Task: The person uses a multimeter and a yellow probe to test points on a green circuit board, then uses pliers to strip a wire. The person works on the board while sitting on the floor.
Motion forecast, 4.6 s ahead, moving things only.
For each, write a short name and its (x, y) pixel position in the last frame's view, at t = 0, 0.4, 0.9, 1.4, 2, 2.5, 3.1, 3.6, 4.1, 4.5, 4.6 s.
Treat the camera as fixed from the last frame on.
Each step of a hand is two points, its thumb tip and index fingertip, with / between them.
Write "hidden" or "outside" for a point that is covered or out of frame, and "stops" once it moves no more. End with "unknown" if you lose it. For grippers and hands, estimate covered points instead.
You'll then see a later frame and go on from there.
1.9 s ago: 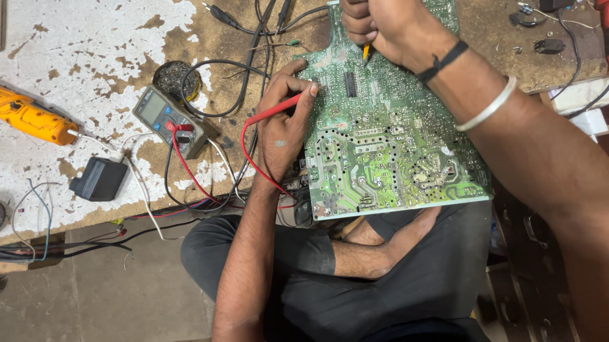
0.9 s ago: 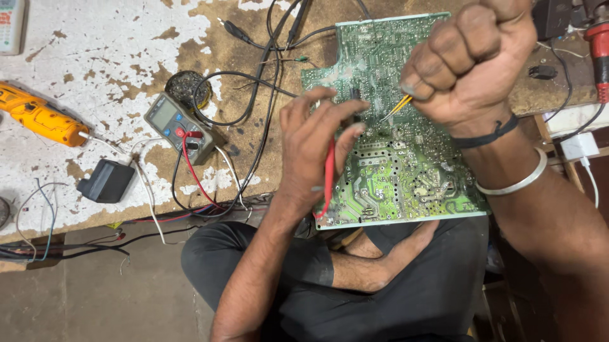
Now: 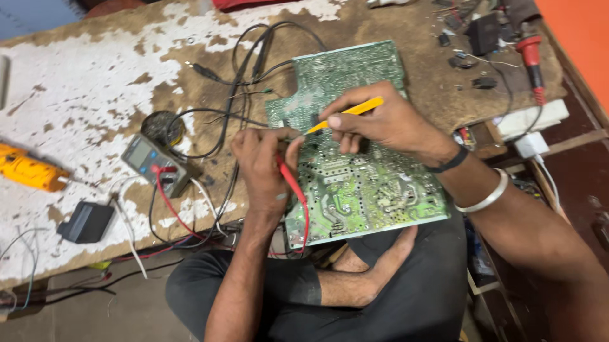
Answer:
red multimeter probe: (289, 177) (262, 197) hidden hidden (261, 165) (201, 161) (201, 177) (208, 176) (209, 178) (209, 184) (210, 184)
yellow tweezers: (346, 114) (350, 119) (306, 122) hidden hidden hidden (190, 139) (189, 139) (192, 140) stops
red-handled combination pliers: hidden hidden outside outside outside (253, 73) (109, 116) (130, 117) (158, 115) (173, 117) (174, 117)
left hand: (301, 139)/(292, 133) (285, 146)/(276, 142) (253, 139)/(261, 134) (260, 127)/(261, 117) (261, 121)/(263, 90) (226, 123)/(230, 120) (197, 127)/(193, 125) (197, 123)/(190, 127) (204, 126)/(195, 126) (213, 127)/(201, 123) (214, 128)/(203, 125)
right hand: (333, 123)/(323, 118) (340, 127)/(324, 120) (319, 141)/(298, 118) outside (587, 59)/(603, 23) (384, 95)/(363, 49) (283, 103)/(259, 77) (283, 102)/(260, 81) (288, 109)/(271, 87) (296, 106)/(291, 90) (295, 107)/(290, 92)

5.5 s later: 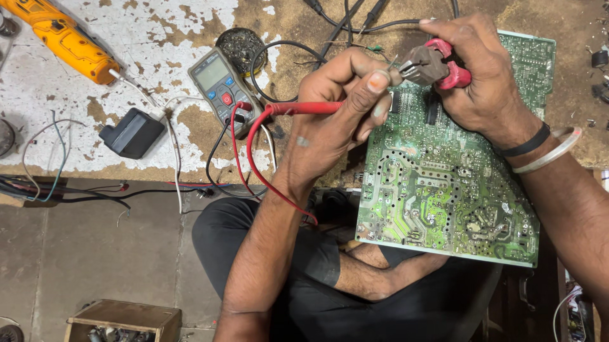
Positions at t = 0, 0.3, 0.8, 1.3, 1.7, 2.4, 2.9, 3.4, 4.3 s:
red multimeter probe: (306, 108) (306, 106) (326, 121) (375, 151) (403, 174) (375, 152) (322, 124) (317, 114) (318, 108)
yellow tweezers: (388, 69) (388, 69) (367, 85) (383, 77) (402, 100) (386, 73) (376, 55) (386, 64) (388, 82)
red-handled combination pliers: (440, 66) (438, 63) (436, 63) (432, 65) (448, 82) (436, 68) (444, 52) (437, 57) (442, 67)
left hand: (381, 75)/(391, 92) (381, 77)/(392, 89) (393, 84)/(380, 84) (383, 83)/(373, 75) (395, 99)/(388, 92) (388, 80)/(380, 70) (374, 69)/(379, 62) (375, 66)/(397, 75) (382, 71)/(405, 88)
right hand: (431, 67)/(429, 32) (435, 65)/(431, 29) (436, 65)/(433, 35) (440, 69)/(431, 41) (429, 78)/(445, 62) (435, 80)/(441, 56) (441, 74)/(445, 48) (442, 73)/(437, 49) (440, 70)/(430, 38)

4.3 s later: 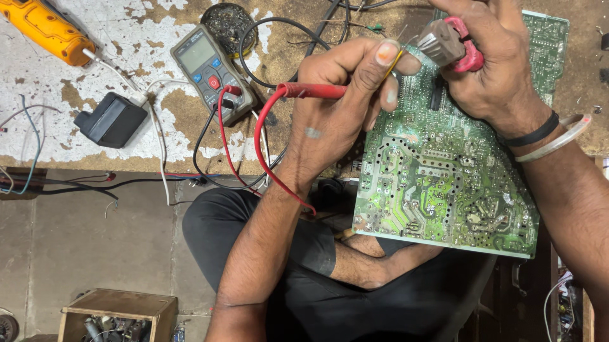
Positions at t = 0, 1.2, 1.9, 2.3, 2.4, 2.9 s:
red multimeter probe: (314, 91) (326, 98) (321, 99) (318, 98) (318, 100) (331, 112)
yellow tweezers: (394, 63) (409, 64) (407, 68) (404, 69) (407, 69) (406, 76)
red-handled combination pliers: (454, 45) (454, 38) (453, 48) (452, 54) (454, 55) (451, 64)
left hand: (389, 50)/(412, 70) (400, 57)/(421, 81) (400, 60)/(419, 81) (401, 61)/(414, 85) (399, 62)/(411, 87) (405, 70)/(403, 83)
right hand: (451, 48)/(443, 10) (449, 41)/(453, 16) (455, 50)/(453, 31) (453, 54)/(457, 51) (455, 56)/(457, 52) (447, 59)/(454, 58)

